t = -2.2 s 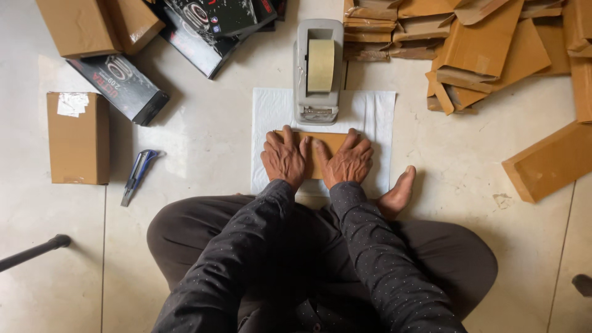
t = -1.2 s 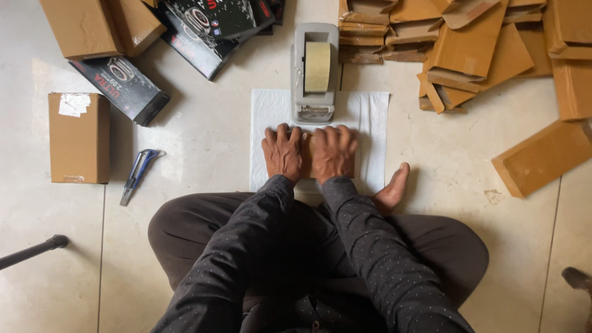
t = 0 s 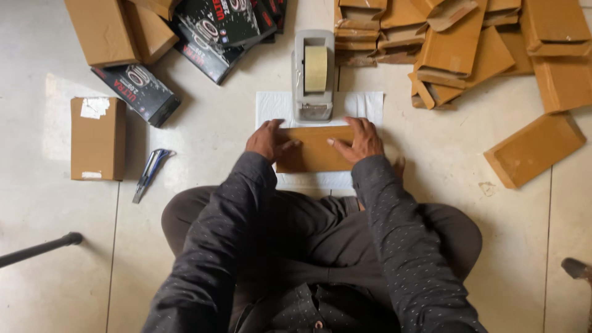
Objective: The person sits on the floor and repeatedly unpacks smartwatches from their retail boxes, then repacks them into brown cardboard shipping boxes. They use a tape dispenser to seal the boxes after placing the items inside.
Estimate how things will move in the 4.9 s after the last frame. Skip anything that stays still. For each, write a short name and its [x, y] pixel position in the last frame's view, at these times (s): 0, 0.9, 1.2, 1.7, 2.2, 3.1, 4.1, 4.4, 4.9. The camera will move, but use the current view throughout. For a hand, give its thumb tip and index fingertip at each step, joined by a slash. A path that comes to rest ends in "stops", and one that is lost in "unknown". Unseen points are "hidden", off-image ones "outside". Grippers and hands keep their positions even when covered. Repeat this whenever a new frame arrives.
left hand: [296, 146]/[284, 123] [301, 177]/[303, 126] [302, 174]/[282, 122] [300, 176]/[267, 130] [315, 168]/[281, 129] [308, 141]/[289, 129] [302, 174]/[293, 127] [314, 152]/[273, 125] [306, 131]/[273, 136]
right hand: [332, 141]/[347, 117] [320, 179]/[332, 125] [322, 163]/[365, 126] [336, 159]/[359, 125] [333, 147]/[352, 124] [320, 141]/[340, 131] [321, 171]/[329, 128] [314, 160]/[334, 129] [309, 147]/[344, 124]

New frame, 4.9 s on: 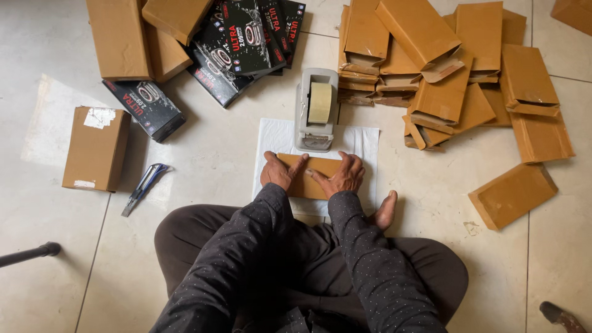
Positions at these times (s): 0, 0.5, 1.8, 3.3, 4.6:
left hand: [307, 157]/[275, 160] [284, 145]/[281, 158] [296, 166]/[274, 134] [307, 159]/[281, 144] [322, 208]/[301, 149]
right hand: [309, 173]/[342, 153] [342, 150]/[350, 160] [338, 164]/[365, 143] [325, 158]/[361, 140] [328, 158]/[357, 151]

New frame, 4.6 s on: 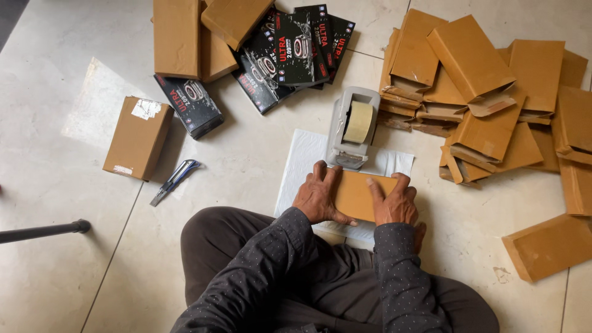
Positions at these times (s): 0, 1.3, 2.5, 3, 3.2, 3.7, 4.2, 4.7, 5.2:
brown cardboard shipping box: [359, 195] [134, 97] [144, 66] stops
black Ultra smartwatch retail box: [296, 48] [296, 48] [300, 46] [350, 140] [383, 196] [363, 187] [354, 179] [354, 172] [353, 181]
left hand: [352, 229]/[338, 166] [126, 119]/[143, 116] [322, 83]/[289, 53] [335, 187]/[322, 154] [358, 242]/[355, 199] [355, 192]/[343, 190] [349, 192]/[343, 183] [343, 195]/[338, 174] [351, 204]/[337, 161]
right hand: [366, 180]/[397, 176] [396, 180]/[392, 175] [369, 178]/[366, 174] [378, 168]/[359, 160] [375, 183]/[358, 176] [369, 195]/[371, 182] [354, 182]/[362, 170] [350, 187]/[354, 171] [362, 198]/[358, 164]

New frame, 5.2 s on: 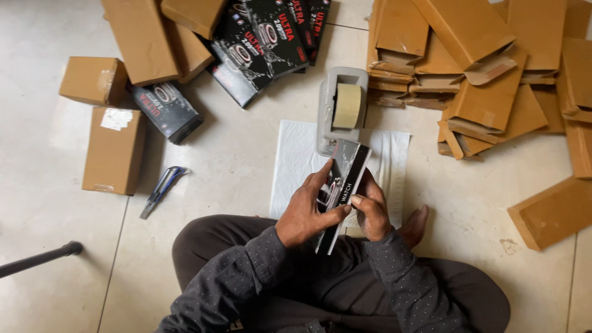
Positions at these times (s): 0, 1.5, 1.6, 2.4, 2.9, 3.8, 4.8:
black Ultra smartwatch retail box: [340, 194] [298, 199] [300, 197] [274, 160] [277, 155] stops
white plastic watch tray: hidden [320, 200] [321, 201] [344, 198] [318, 210] [297, 210] [299, 200]
long black ribbed watch strap: hidden [320, 202] [318, 201] hidden hidden [302, 211] [308, 211]
small white paper leaflet: hidden [306, 190] [308, 188] [328, 167] [307, 172] stops
left hand: [344, 211]/[326, 161] [291, 186]/[303, 183] [295, 188]/[304, 184] [287, 154]/[262, 145] [315, 178]/[284, 173] [286, 179]/[328, 175] [299, 178]/[310, 180]
right hand: [357, 200]/[351, 161] [329, 202]/[320, 200] [329, 204]/[315, 207] [347, 210]/[328, 211] [312, 215]/[301, 221] [323, 240]/[322, 236] [315, 232]/[319, 217]

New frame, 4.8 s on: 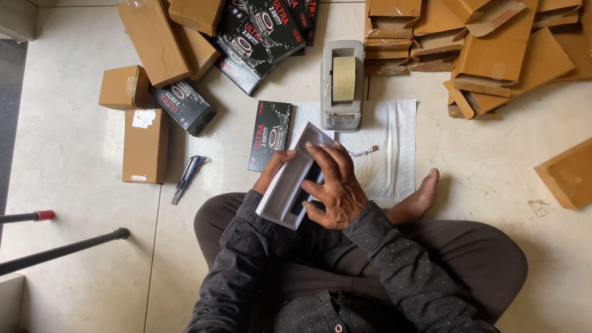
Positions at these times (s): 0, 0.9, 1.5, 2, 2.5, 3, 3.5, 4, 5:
white plastic watch tray: [294, 176] [237, 131] [225, 125] [231, 119] [227, 120] [228, 125] [238, 129] [249, 129] [254, 130]
smartwatch body: [319, 141] [319, 141] [319, 141] [319, 141] [319, 141] [322, 154] [331, 165] [333, 158] [367, 166]
long black ribbed watch strap: [307, 188] [340, 152] stops
short black buckle watch strap: hidden [322, 199] [346, 177] [368, 158] stops
small white paper leaflet: [299, 147] [299, 147] [299, 147] [299, 142] [311, 165] [322, 186] stops
left hand: [290, 154]/[306, 156] [207, 115]/[242, 101] [194, 110]/[230, 96] [204, 106]/[241, 103] [198, 112]/[231, 102] [198, 115]/[232, 104] [211, 115]/[246, 109] [225, 113]/[261, 108] [232, 113]/[266, 109]
right hand: [305, 203]/[308, 187] [320, 192]/[330, 179] [346, 165]/[352, 154] [306, 157]/[316, 138] [308, 175]/[324, 159] [316, 159]/[322, 145] [348, 149]/[329, 153] [365, 140]/[335, 149] [399, 130]/[341, 147]

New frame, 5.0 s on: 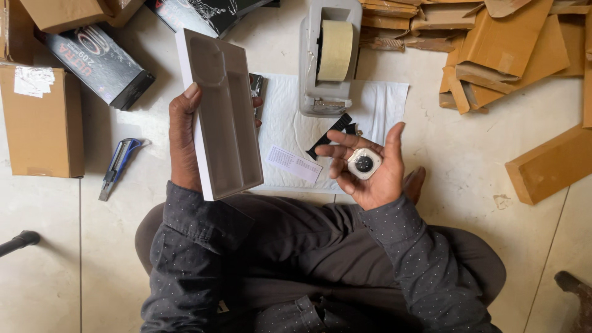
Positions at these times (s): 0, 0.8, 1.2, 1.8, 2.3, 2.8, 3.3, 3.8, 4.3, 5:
white plastic watch tray: [221, 113] [220, 117] [221, 117] [226, 120] [223, 119] [229, 119] [312, 163] [335, 189] [332, 181] [331, 175]
smartwatch body: [364, 164] [381, 157] [383, 154] [354, 162] [356, 176] [345, 162] [366, 136] [351, 147] [330, 143] [330, 132]
left hand: [188, 90]/[233, 77] [189, 92]/[233, 80] [190, 92]/[234, 78] [197, 92]/[242, 86] [197, 95]/[238, 87] [205, 98]/[243, 93] [294, 137]/[314, 140] [324, 174]/[334, 158] [323, 168]/[333, 146] [320, 165]/[331, 140]
right hand: [406, 125]/[333, 136] [414, 125]/[365, 132] [413, 129]/[378, 136] [324, 160]/[343, 121] [332, 166]/[357, 138] [357, 133]/[330, 150] [385, 129]/[370, 120] [367, 137]/[354, 130] [346, 152]/[351, 133] [343, 146]/[345, 138]

